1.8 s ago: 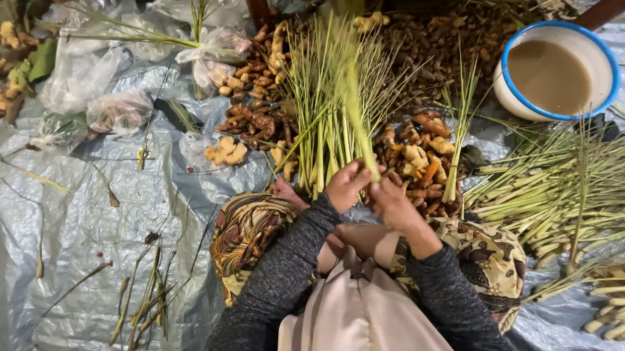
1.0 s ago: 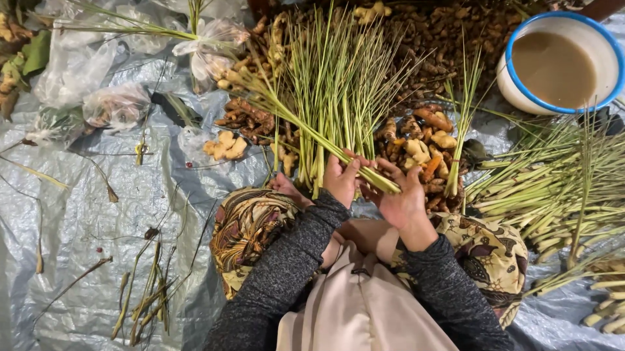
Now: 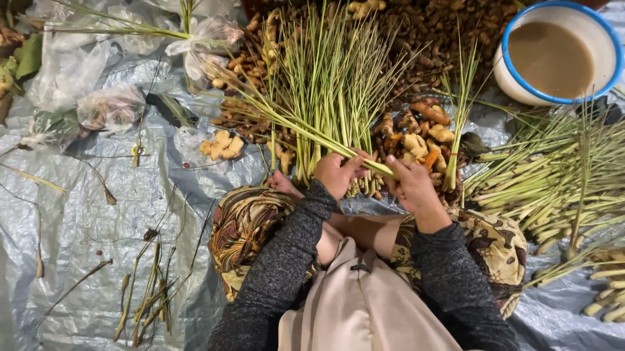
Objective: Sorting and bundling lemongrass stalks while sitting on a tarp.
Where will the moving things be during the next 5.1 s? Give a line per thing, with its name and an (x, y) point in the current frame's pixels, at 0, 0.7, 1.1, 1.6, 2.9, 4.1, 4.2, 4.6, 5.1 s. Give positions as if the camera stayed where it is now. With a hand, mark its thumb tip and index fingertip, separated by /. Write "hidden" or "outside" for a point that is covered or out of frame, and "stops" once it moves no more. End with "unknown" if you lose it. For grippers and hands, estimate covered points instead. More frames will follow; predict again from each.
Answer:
lemongrass bundle: (314, 136) (297, 135) (306, 131) (346, 148) (307, 148) (291, 152) (290, 152) (303, 144) (288, 151)
left hand: (358, 158)/(364, 156) (330, 143)/(336, 144) (343, 151)/(345, 152) (376, 174)/(377, 172) (336, 147)/(341, 149) (332, 144)/(335, 146) (324, 144)/(326, 145) (330, 143)/(335, 147) (352, 154)/(355, 157)
right hand: (390, 155)/(388, 166) (397, 174)/(397, 173) (404, 166)/(411, 165) (384, 174)/(386, 175) (416, 160)/(398, 138) (352, 185)/(352, 188) (353, 180)/(356, 184) (407, 161)/(402, 144) (379, 169)/(378, 144)

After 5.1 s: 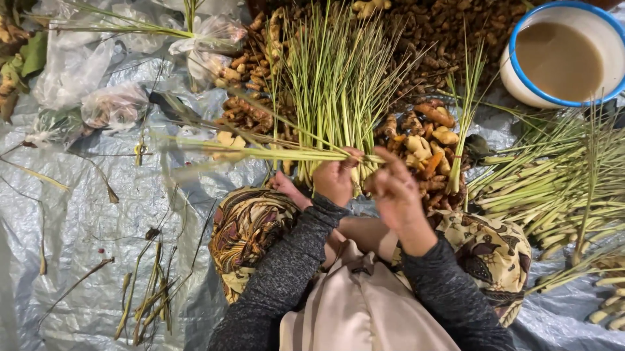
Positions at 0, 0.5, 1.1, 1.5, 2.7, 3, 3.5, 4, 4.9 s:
lemongrass bundle: (288, 154) (295, 146) (303, 137) (305, 118) (350, 106) (336, 104) (332, 113) (328, 118) (465, 121)
left hand: (353, 158)/(355, 161) (324, 146)/(330, 149) (359, 157)/(362, 159) (357, 156)/(354, 160) (378, 174)/(378, 144) (363, 156)/(364, 133) (365, 156)/(366, 144) (362, 155)/(355, 143) (334, 144)/(342, 140)
right hand: (379, 173)/(379, 148) (396, 170)/(400, 160) (407, 163)/(409, 150) (358, 190)/(372, 153) (378, 168)/(369, 182) (366, 176)/(362, 180) (354, 181)/(359, 188) (371, 169)/(357, 190) (436, 170)/(456, 174)

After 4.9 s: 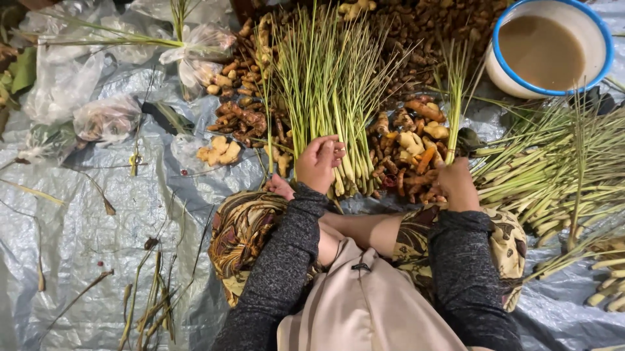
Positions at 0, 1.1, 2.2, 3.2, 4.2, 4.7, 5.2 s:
lemongrass bundle: hidden hidden (374, 167) (306, 123) (299, 136) (301, 131) (293, 142)
left hand: (328, 142)/(336, 137) (314, 137)/(320, 131) (389, 198)/(382, 203) (344, 146)/(346, 149) (340, 157)/(342, 151) (350, 156)/(349, 155) (356, 159)/(359, 156)
right hand: (430, 164)/(450, 167) (353, 161)/(360, 154) (376, 154)/(375, 160) (411, 160)/(374, 160) (362, 177)/(356, 162) (362, 176)/(361, 164) (377, 164)/(379, 154)

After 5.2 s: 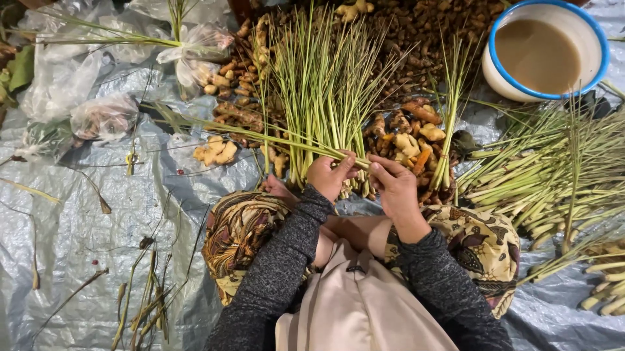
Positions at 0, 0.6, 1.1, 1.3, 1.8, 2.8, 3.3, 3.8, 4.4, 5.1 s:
lemongrass bundle: (288, 142) (273, 142) (286, 141) (304, 140) (308, 143) (278, 149) (274, 155) (281, 152) (283, 152) (286, 128)
left hand: (351, 159)/(353, 156) (336, 150)/(338, 148) (344, 157)/(344, 152) (359, 166)/(359, 160) (360, 162)/(360, 158) (341, 153)/(341, 153) (338, 151)/(339, 150) (356, 161)/(355, 160) (333, 156)/(335, 155) (353, 161)/(353, 161)
right hand: (372, 165)/(374, 155) (403, 156)/(402, 151) (397, 154)/(404, 156) (381, 155)/(383, 151) (399, 153)/(396, 138) (396, 156)/(392, 139) (351, 189)/(356, 187) (393, 154)/(403, 151) (377, 167)/(380, 155) (359, 184)/(364, 151)

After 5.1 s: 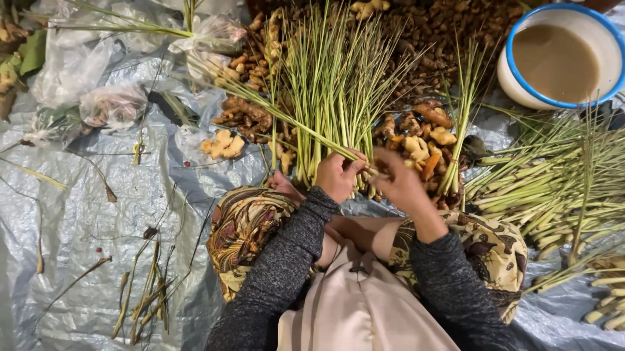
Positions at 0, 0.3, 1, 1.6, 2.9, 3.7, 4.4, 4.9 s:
lemongrass bundle: (298, 125) (317, 102) (328, 113) (330, 112) (462, 133) stops
lemongrass bundle: hidden hidden hidden hidden hidden (360, 116) (351, 93) (349, 96)
left hand: (364, 162)/(363, 161) (375, 171)/(360, 172) (356, 151)/(352, 157) (360, 151)/(353, 159) (334, 148)/(337, 146) (339, 145)/(345, 152) (340, 138)/(337, 136) (343, 149)/(361, 155)
right hand: (369, 184)/(374, 152) (361, 184)/(361, 178) (353, 182)/(358, 186) (356, 184)/(364, 192) (444, 168)/(464, 168) (377, 169)/(371, 165) (368, 157)/(377, 159) (384, 149)/(383, 148)

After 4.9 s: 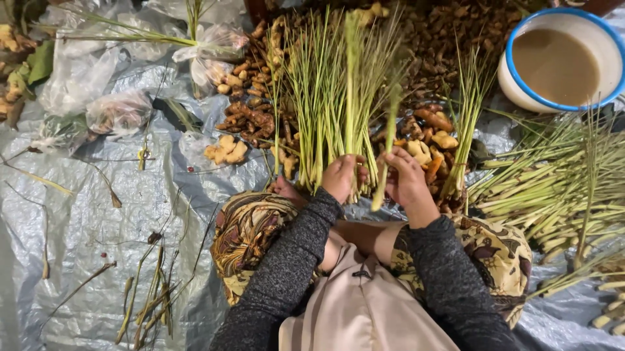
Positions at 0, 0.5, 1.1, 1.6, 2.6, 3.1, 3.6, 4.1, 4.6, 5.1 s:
lemongrass bundle: (352, 102) (381, 108) (294, 100) (310, 105) (303, 99) (307, 122) (304, 137) (310, 141) (344, 150) (348, 156)
left hand: (347, 154)/(364, 160) (374, 175)/(372, 181) (319, 143)/(323, 141) (332, 147)/(337, 144) (325, 140)/(330, 142) (350, 155)/(356, 148) (335, 155)/(339, 150) (340, 156)/(341, 153) (372, 176)/(372, 172) (374, 173)/(374, 169)
right hand: (387, 154)/(385, 153) (372, 163)/(376, 157) (349, 187)/(355, 181) (358, 174)/(361, 170) (356, 167)/(349, 170) (369, 170)/(365, 172) (401, 166)/(403, 164) (405, 183)/(401, 178) (380, 181)/(384, 176) (391, 169)/(384, 153)

